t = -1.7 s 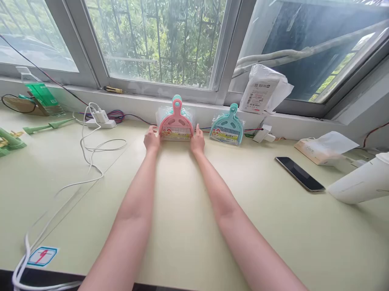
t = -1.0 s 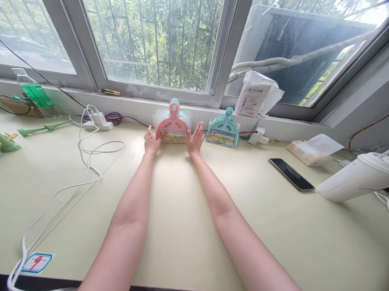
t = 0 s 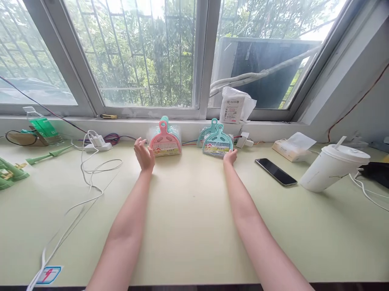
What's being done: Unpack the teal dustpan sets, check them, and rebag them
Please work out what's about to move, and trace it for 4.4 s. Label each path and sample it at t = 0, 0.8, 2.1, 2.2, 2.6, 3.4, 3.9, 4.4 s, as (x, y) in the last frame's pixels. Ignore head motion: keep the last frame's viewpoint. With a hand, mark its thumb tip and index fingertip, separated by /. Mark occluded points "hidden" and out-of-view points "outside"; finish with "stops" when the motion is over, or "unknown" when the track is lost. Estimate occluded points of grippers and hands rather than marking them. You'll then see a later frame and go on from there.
teal dustpan: (218, 142) (205, 170) (213, 171) (213, 170) (213, 176) (227, 170) (212, 171) hidden
small teal hand brush: (218, 140) (202, 167) (209, 168) (209, 168) (209, 174) (223, 167) (209, 169) hidden
colorful paper label: (217, 150) (218, 185) (243, 201) (243, 200) (266, 222) (279, 212) (309, 251) hidden
clear plastic bag: (218, 143) (205, 172) (211, 170) (210, 169) (197, 169) (158, 173) (147, 183) (147, 183)
left hand: (149, 148)/(146, 139) (195, 168)/(194, 167) (194, 163)/(199, 165) (192, 163)/(195, 165) (176, 160)/(178, 160) (154, 170)/(135, 168) (201, 170)/(199, 168) unknown
right hand: (231, 151)/(230, 149) (231, 166)/(224, 170) (220, 171)/(225, 166) (220, 171)/(224, 166) (221, 175)/(221, 168) (233, 169)/(236, 164) (222, 171)/(223, 172) (242, 163)/(234, 171)

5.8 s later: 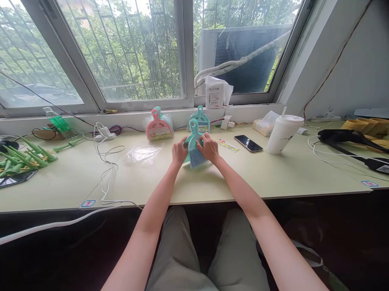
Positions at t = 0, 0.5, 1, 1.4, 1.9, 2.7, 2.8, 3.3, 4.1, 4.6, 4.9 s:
teal dustpan: (193, 150) (184, 151) (186, 156) (187, 156) (210, 163) (208, 164) (208, 164) (209, 163) (210, 160) (207, 152) (204, 148)
small teal hand brush: (196, 147) (216, 154) (217, 157) (218, 156) (208, 162) (208, 163) (208, 163) (208, 162) (210, 159) (205, 151) (203, 147)
left hand: (186, 144)/(188, 136) (174, 148)/(175, 144) (172, 147)/(173, 148) (173, 150)/(174, 152) (200, 157)/(197, 161) (188, 156)/(193, 152) (187, 156)/(193, 153) (188, 155)/(194, 155) (189, 156)/(193, 157) (191, 146)/(193, 139) (201, 148)/(200, 142)
right hand: (197, 141)/(199, 142) (216, 144)/(218, 145) (213, 149)/(217, 149) (214, 151)/(216, 149) (202, 154)/(203, 152) (201, 159)/(202, 157) (200, 158)/(202, 157) (201, 158)/(203, 156) (203, 157)/(203, 156) (200, 148)/(201, 146) (199, 140)/(201, 141)

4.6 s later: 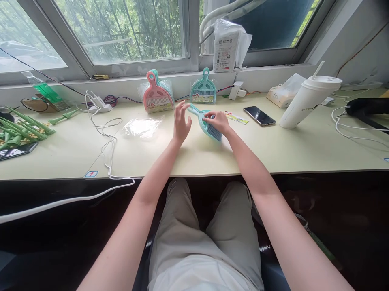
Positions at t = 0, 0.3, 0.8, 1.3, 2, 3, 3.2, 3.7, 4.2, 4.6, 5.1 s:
teal dustpan: (210, 124) (207, 120) (185, 115) (177, 116) (181, 115) (195, 111) (191, 110) (189, 110) (193, 110) stops
small teal hand brush: (208, 124) (205, 119) (184, 114) (176, 116) (180, 114) (192, 109) (188, 108) (186, 108) (190, 108) (190, 109) (193, 110)
colorful paper label: (236, 118) (236, 118) (235, 119) (206, 129) (206, 129) (195, 111) (192, 111) (191, 110) (196, 114) stops
left hand: (193, 117)/(194, 109) (203, 120)/(203, 113) (176, 117)/(176, 115) (170, 118)/(170, 115) (178, 119)/(174, 113) (188, 111)/(186, 109) (186, 110)/(184, 108) (189, 118)/(185, 109) (191, 119)/(189, 109) (191, 119)/(187, 108) (176, 116)/(167, 108)
right hand: (202, 120)/(204, 118) (201, 110)/(204, 112) (220, 122)/(221, 117) (204, 129)/(203, 124) (204, 129)/(204, 127) (193, 116)/(196, 106) (191, 119)/(194, 109) (198, 113)/(202, 105) (200, 116)/(199, 116) (200, 117)/(200, 115) (203, 116)/(202, 115)

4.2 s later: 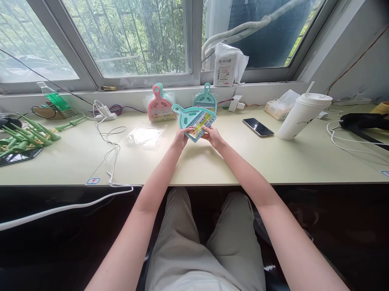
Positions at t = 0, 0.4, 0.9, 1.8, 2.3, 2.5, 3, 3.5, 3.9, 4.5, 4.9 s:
teal dustpan: (195, 120) (195, 121) (197, 121) (198, 124) (191, 131) (193, 130) (190, 132) (193, 121) (199, 117) (199, 115) (199, 113)
small teal hand brush: (193, 119) (193, 119) (195, 121) (196, 123) (189, 130) (190, 130) (189, 131) (191, 120) (197, 115) (196, 113) (197, 112)
colorful paper label: (201, 126) (201, 127) (202, 126) (204, 128) (198, 132) (199, 131) (194, 133) (199, 127) (203, 123) stops
clear plastic bag: (145, 137) (145, 137) (145, 137) (172, 130) (163, 124) (165, 122) (170, 122) (178, 108) (188, 109) (190, 107) (194, 110)
left hand: (193, 129)/(192, 119) (194, 129)/(190, 118) (179, 125)/(171, 118) (182, 133)/(181, 129) (163, 132)/(165, 126) (165, 129)/(167, 125) (178, 128)/(182, 126) (174, 119)/(176, 118) (186, 120)/(191, 121) (187, 122)/(190, 120) (193, 124)/(197, 122)
right hand: (202, 127)/(201, 126) (202, 127)/(202, 126) (205, 126)/(203, 125) (205, 127)/(204, 126) (201, 131)/(199, 130) (201, 131)/(200, 130) (196, 133)/(195, 132) (200, 126)/(200, 126) (204, 123)/(204, 123) (203, 122)/(206, 121) (204, 120)/(210, 116)

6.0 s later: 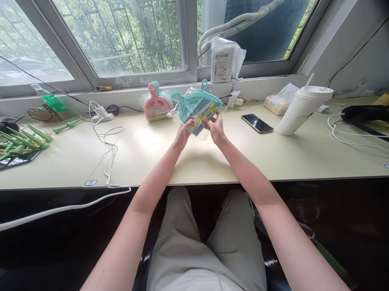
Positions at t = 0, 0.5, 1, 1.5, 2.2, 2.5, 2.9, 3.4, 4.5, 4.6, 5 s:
teal dustpan: (198, 109) (198, 108) (198, 108) (197, 108) (199, 107) (199, 108) (198, 109) (198, 111) (186, 114) (186, 115) (193, 122)
small teal hand brush: (196, 107) (196, 106) (196, 107) (195, 107) (196, 106) (197, 106) (196, 108) (196, 109) (184, 112) (184, 113) (192, 120)
colorful paper label: (203, 117) (203, 117) (204, 116) (203, 116) (204, 116) (203, 116) (203, 117) (203, 117) (190, 120) (190, 121) (195, 128)
clear plastic bag: (196, 109) (196, 109) (196, 109) (196, 109) (198, 108) (198, 109) (198, 109) (197, 111) (185, 115) (186, 116) (192, 123)
left hand: (193, 119)/(194, 114) (196, 123)/(194, 116) (196, 124)/(192, 116) (195, 123)/(192, 115) (197, 123)/(196, 116) (198, 126)/(195, 118) (199, 125)/(198, 120) (197, 124)/(196, 119) (181, 125)/(181, 120) (180, 126)/(183, 122) (185, 132)/(188, 130)
right hand: (203, 115)/(210, 107) (203, 118)/(208, 112) (204, 118)/(208, 113) (201, 120)/(209, 109) (202, 120)/(209, 111) (202, 121)/(209, 113) (202, 121)/(209, 114) (202, 121)/(210, 114) (215, 123)/(208, 114) (212, 122)/(207, 116) (211, 120)/(210, 122)

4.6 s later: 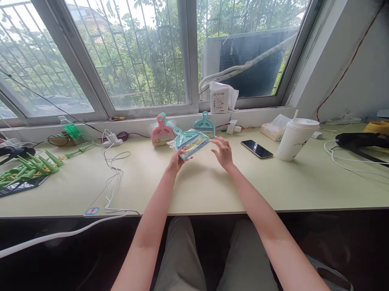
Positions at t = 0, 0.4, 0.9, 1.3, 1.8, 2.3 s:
teal dustpan: (191, 142) (197, 148) (200, 151) (206, 143) (199, 142) (187, 145)
small teal hand brush: (189, 141) (196, 147) (199, 148) (206, 141) (199, 139) (187, 142)
colorful paper label: (194, 147) (199, 154) (201, 156) (206, 150) (199, 149) (187, 152)
clear plastic bag: (190, 143) (196, 149) (200, 151) (206, 144) (199, 143) (187, 145)
left hand: (185, 152)/(187, 148) (189, 158)/(192, 156) (194, 159)/(194, 155) (199, 158)/(198, 149) (186, 150)/(180, 142) (176, 154)/(174, 151)
right hand: (215, 149)/(210, 143) (213, 147)/(213, 148) (213, 150)/(213, 144) (219, 148)/(220, 144) (211, 145)/(214, 141) (198, 152)/(198, 144)

